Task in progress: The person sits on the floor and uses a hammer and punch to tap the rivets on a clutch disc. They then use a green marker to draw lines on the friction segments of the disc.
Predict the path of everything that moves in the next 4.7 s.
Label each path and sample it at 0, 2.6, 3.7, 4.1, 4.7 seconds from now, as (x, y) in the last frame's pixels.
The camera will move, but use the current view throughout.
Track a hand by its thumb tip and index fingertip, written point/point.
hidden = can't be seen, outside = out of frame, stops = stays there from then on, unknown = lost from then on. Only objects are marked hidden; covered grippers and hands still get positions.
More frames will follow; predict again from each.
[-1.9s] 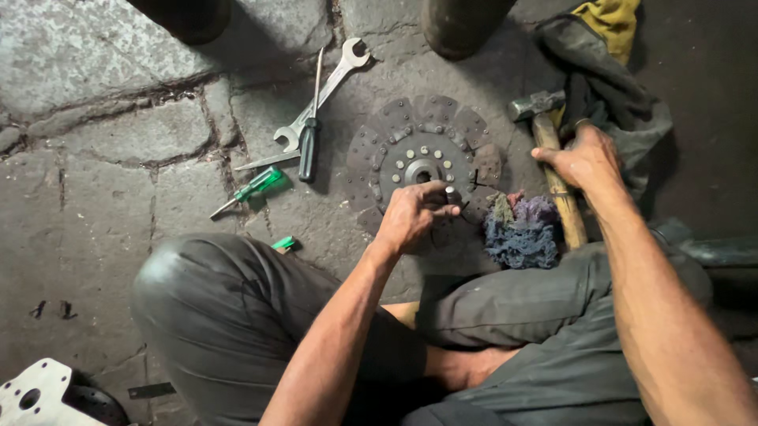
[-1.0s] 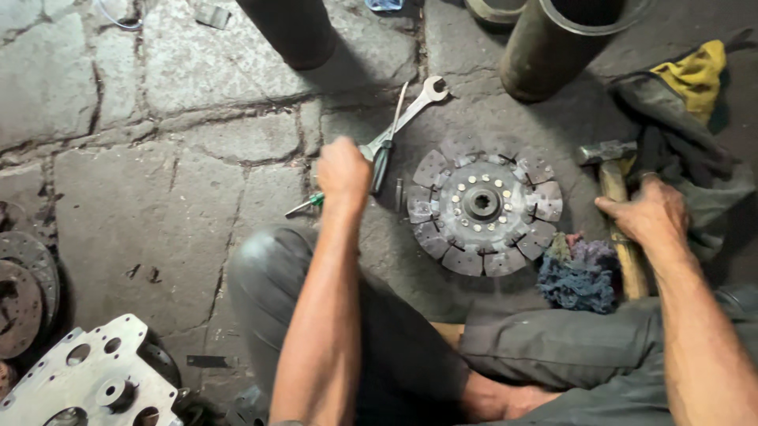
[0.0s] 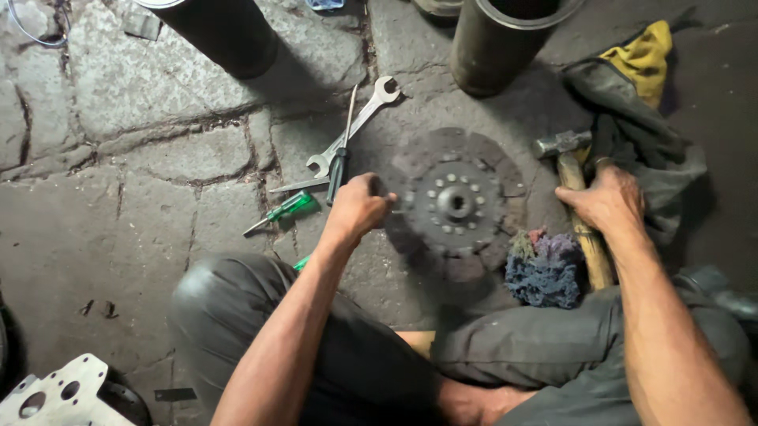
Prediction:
wooden-handled hammer: (578, 199) hidden (679, 176) (666, 171) (658, 174)
black-handled screwdriver: (343, 148) (343, 148) (437, 179) (470, 176) (474, 178)
short steel punch: (391, 204) (322, 180) stops
left hand: (394, 201)/(382, 199) (314, 154)/(307, 143) (453, 140)/(445, 152) (491, 170)/(472, 143) (495, 179)/(468, 142)

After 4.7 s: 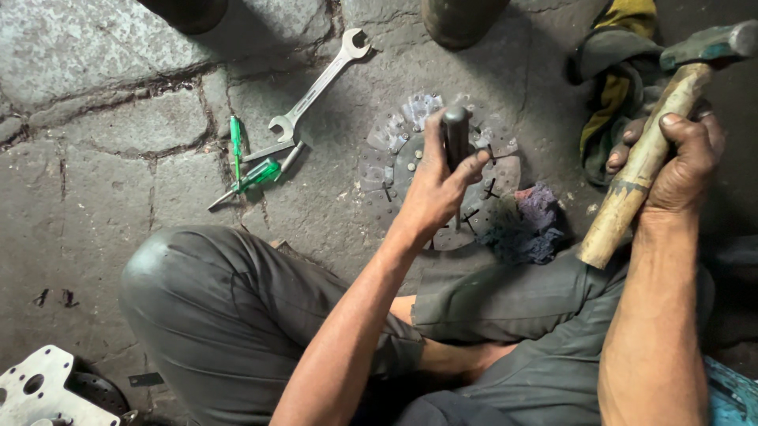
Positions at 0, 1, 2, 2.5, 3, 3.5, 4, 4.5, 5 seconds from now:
segmented clutch disc: (443, 173) (443, 173) (443, 173) (443, 173) (443, 173) (433, 227) (732, 299) (696, 250) (695, 280)
wooden-handled hammer: (654, 144) (509, 182) (453, 145) (485, 161) (599, 136) stops
black-handled screwdriver: (457, 154) (451, 152) (296, 79) outside outside (247, 146) (319, 337) outside outside
metal cylinder sleeve: (189, 12) (189, 12) (189, 12) outside outside (262, 118) (357, 252) (338, 240) (338, 240)
metal cylinder sleeve: (462, 19) (462, 19) (462, 19) (462, 19) (462, 19) (462, 19) (462, 19) outside (479, 5)
left hand: (483, 155)/(452, 113) (459, 177)/(439, 130) (329, 101)/(305, 75) outside outside (239, 173)/(226, 142) (346, 331)/(355, 305) outside outside
right hand: (670, 126)/(655, 119) (474, 167)/(496, 134) (417, 186)/(457, 131) (473, 157)/(509, 137) (461, 181)/(506, 109) (475, 186)/(492, 163) outside outside outside

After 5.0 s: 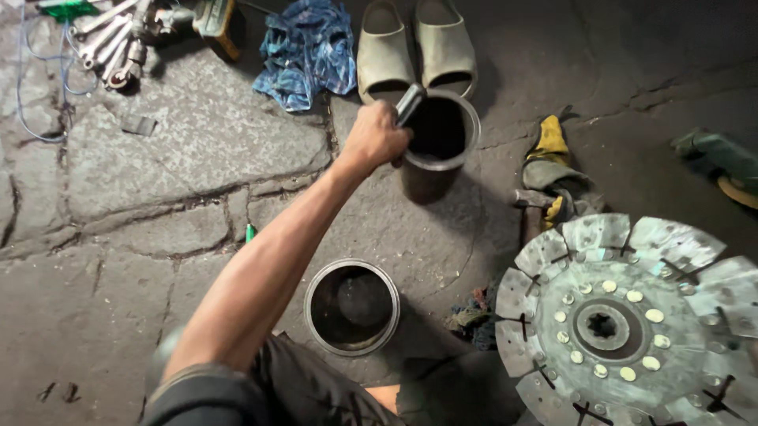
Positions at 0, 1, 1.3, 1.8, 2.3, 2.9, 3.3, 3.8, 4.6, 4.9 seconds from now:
segmented clutch disc: (628, 331) (422, 279) (429, 268) (423, 265) (421, 268) (441, 273) (430, 271) (432, 264) (443, 267) (439, 270)
black-handled screwdriver: (405, 109) (330, 169) (335, 169) (330, 177) (340, 193) (356, 197) (348, 194) (349, 185) (314, 189) (380, 219)
metal cylinder sleeve: (436, 142) (496, 218) (496, 218) (496, 218) (513, 227) (533, 235) (528, 245) (531, 245) (538, 254) (538, 254)
left hand: (404, 132)/(397, 134) (355, 200)/(353, 189) (364, 197)/(356, 187) (354, 203)/(341, 196) (357, 219)/(355, 205) (373, 225)/(366, 214) (365, 223)/(356, 213) (368, 217)/(359, 207) (341, 195)/(339, 192) (390, 207)/(399, 204)
right hand: (704, 305)/(705, 299) (505, 270)/(502, 271) (512, 248)/(515, 257) (521, 226)/(533, 245) (518, 239)/(525, 220) (543, 248)/(550, 236) (535, 264)/(542, 244) (463, 315)/(463, 300) (503, 348)/(502, 333) (522, 338)/(504, 336)

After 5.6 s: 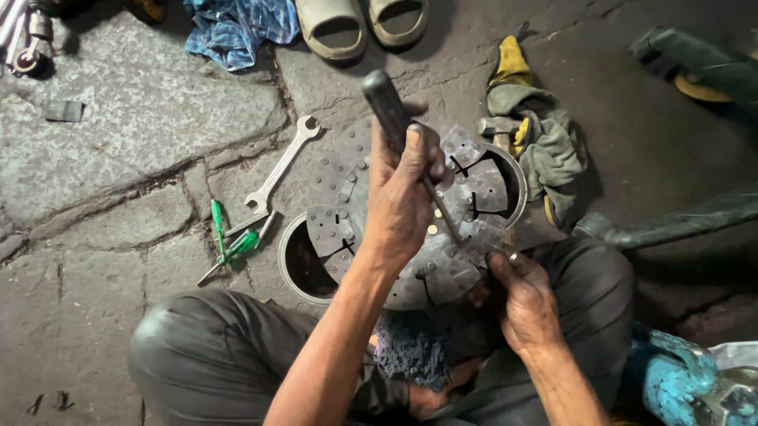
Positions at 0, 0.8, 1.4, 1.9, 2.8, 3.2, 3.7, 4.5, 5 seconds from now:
segmented clutch disc: (415, 211) (403, 204) (399, 203) (398, 201) (395, 200) stops
black-handled screwdriver: (405, 142) (406, 148) (401, 147) (395, 141) (400, 139) (417, 132) (421, 129) (390, 156) (378, 171)
left hand: (414, 133)/(413, 108) (421, 133)/(397, 117) (418, 135)/(392, 113) (417, 130)/(392, 108) (425, 130)/(398, 107) (445, 131)/(405, 107) (452, 133)/(414, 110) (420, 151)/(373, 148) (400, 162)/(359, 146)
right hand: (493, 257)/(480, 259) (483, 247)/(469, 254) (476, 248)/(470, 268) (476, 248)/(466, 266) (476, 249)/(465, 260) (477, 248)/(467, 260) (474, 254)/(463, 268) stops

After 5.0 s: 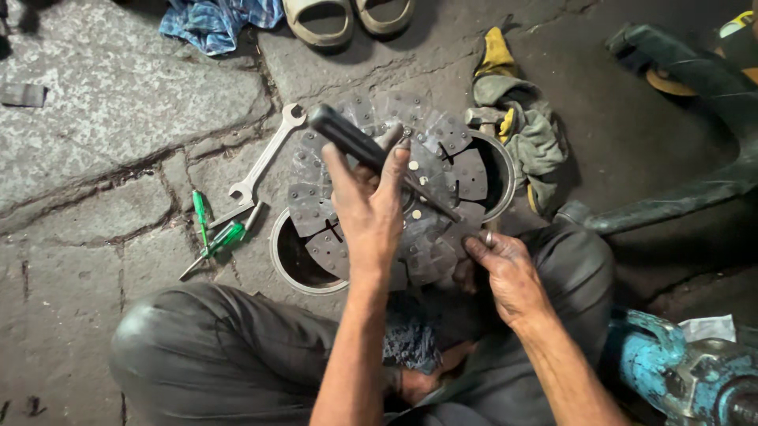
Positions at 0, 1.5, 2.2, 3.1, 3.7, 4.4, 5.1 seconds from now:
wooden-handled hammer: (486, 122) (495, 125) (608, 193) (569, 98) (566, 181) hidden hidden
black-handled screwdriver: (377, 160) (369, 157) (372, 156) (393, 143) (343, 140) (228, 211) (279, 240)
left hand: (400, 150)/(357, 135) (397, 143)/(366, 143) (410, 141)/(373, 134) (445, 171)/(391, 129) (389, 130)/(364, 108) (235, 235)/(228, 232) (270, 234)/(268, 226)
right hand: (469, 244)/(460, 254) (503, 168)/(510, 162) (614, 196)/(578, 193) (487, 92)/(519, 96) (552, 178)/(578, 161) (489, 198)/(503, 180) (434, 325)/(427, 305)

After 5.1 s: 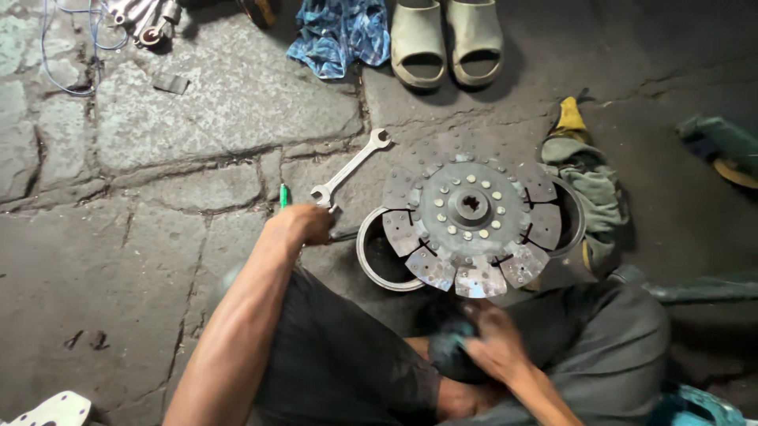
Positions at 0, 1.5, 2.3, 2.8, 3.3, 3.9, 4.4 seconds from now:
black-handled screwdriver: (338, 235) (313, 232) stops
blue and purple rag: (450, 337) (506, 197) (460, 314) hidden hidden hidden hidden
green utility knife: hidden hidden hidden hidden hidden (471, 348) (463, 379)
left hand: (328, 231)/(325, 224) (425, 184)/(411, 164) (412, 181)/(399, 157) (424, 309)/(422, 281) (442, 340)/(440, 321) (408, 374)/(411, 376) (455, 414)/(454, 388)
right hand: (464, 344)/(460, 324) (523, 198)/(521, 165) (466, 297)/(475, 268) (457, 340)/(470, 303) (475, 354)/(465, 337) (498, 360)/(472, 332) (476, 366)/(454, 358)

